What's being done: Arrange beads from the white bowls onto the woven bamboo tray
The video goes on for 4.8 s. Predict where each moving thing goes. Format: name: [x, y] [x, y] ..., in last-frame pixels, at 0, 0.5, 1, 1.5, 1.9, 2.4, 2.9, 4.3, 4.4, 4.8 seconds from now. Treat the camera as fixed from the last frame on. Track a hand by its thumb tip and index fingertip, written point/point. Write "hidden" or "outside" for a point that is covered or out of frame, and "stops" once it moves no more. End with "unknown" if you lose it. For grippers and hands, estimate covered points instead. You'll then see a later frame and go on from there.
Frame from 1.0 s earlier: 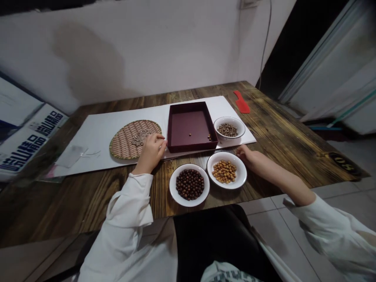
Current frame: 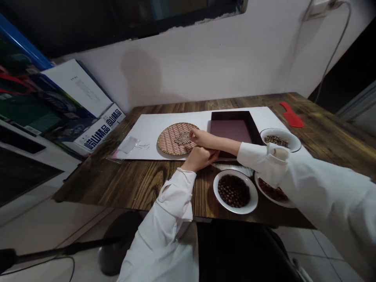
small handful of wooden beads: [189, 136] [191, 135] [220, 149] [266, 171] [259, 171] [257, 166] hidden hidden hidden hidden
left hand: [217, 153]/[214, 153] [216, 151]/[211, 154] [216, 150]/[209, 157] stops
right hand: [190, 138]/[189, 138] [190, 133]/[192, 136] [225, 137]/[230, 142] [252, 159]/[240, 158] [258, 166]/[237, 161] [253, 160]/[237, 158] [257, 145]/[266, 148] [283, 125]/[279, 129] stops

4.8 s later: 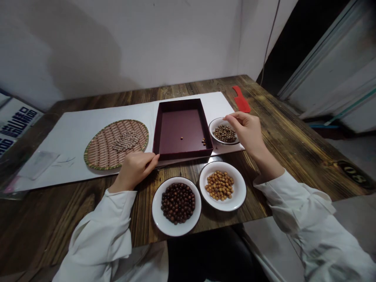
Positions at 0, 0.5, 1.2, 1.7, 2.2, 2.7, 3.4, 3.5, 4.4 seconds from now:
maroon square box: [182, 130] [182, 130] [182, 130] [182, 130] [182, 129] [176, 126] [176, 126] [175, 126] [179, 131]
left hand: [159, 156]/[151, 166] [158, 155]/[150, 167] [158, 156]/[150, 166] [158, 156]/[150, 167] [161, 157]/[158, 148] [163, 154]/[158, 153] [161, 153]/[158, 153] [161, 153]/[157, 154] [164, 157]/[160, 156]
right hand: [225, 117]/[223, 121] [231, 113]/[225, 115] [234, 126]/[230, 117] [225, 116]/[224, 124] [209, 145]/[209, 148] [208, 155]/[204, 158] [205, 158]/[200, 161] [205, 158]/[200, 162] [192, 156]/[195, 157]

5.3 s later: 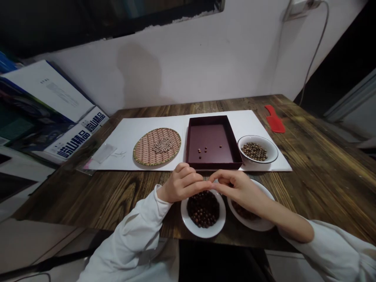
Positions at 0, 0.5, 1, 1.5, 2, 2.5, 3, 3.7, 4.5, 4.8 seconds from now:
small handful of wooden beads: hidden hidden hidden hidden hidden [237, 166] hidden hidden [243, 154] hidden
left hand: [208, 185]/[209, 182] [193, 164]/[193, 163] [150, 144]/[153, 142] [150, 147]/[151, 145] [149, 146]/[152, 144] [170, 146]/[174, 140] [177, 152]/[183, 146] [179, 153]/[185, 149] [179, 154]/[185, 152] [179, 155]/[185, 153]
right hand: [209, 184]/[208, 185] [219, 169]/[211, 169] [228, 156]/[225, 157] [230, 157]/[232, 159] [235, 160]/[230, 155] [240, 170]/[225, 155] [226, 165]/[220, 154] [231, 149]/[236, 164] [242, 153]/[240, 153] [250, 151]/[250, 146]

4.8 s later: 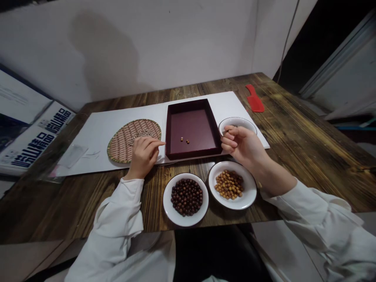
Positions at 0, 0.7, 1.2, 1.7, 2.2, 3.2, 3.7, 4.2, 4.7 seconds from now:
right hand: [229, 133]/[228, 129] [240, 124]/[243, 123] [237, 124]/[242, 122] [240, 119]/[246, 125] [240, 130]/[240, 119] [241, 120]/[244, 123] [253, 115]/[250, 127] [240, 119]/[246, 125] [239, 112]/[238, 120]

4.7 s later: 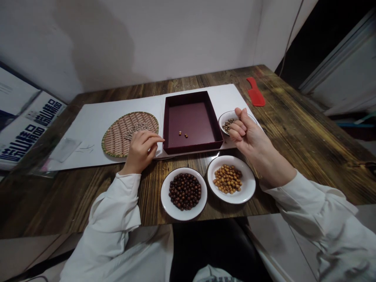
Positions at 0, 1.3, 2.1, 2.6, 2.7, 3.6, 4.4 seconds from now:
right hand: [241, 104]/[239, 113] [242, 118]/[241, 115] [224, 120]/[230, 136] [225, 121]/[213, 138] [224, 123]/[212, 139] [222, 125]/[212, 137] [221, 127]/[213, 139]

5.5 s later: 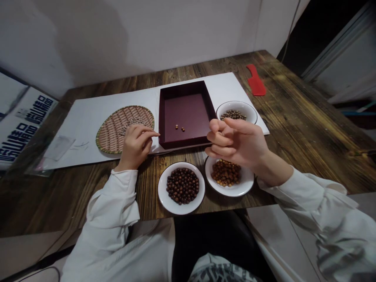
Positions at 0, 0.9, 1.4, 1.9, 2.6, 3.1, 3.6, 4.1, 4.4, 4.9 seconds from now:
small handful of wooden beads: hidden hidden hidden hidden hidden hidden hidden [225, 142] [236, 160] hidden
right hand: [220, 116]/[216, 131] [222, 110]/[226, 130] [223, 112]/[228, 131] [221, 115]/[228, 131] [222, 112]/[226, 126] [219, 117]/[217, 119] [219, 115]/[218, 116] [228, 106]/[220, 108] [237, 100]/[216, 101] [237, 129]/[227, 129]

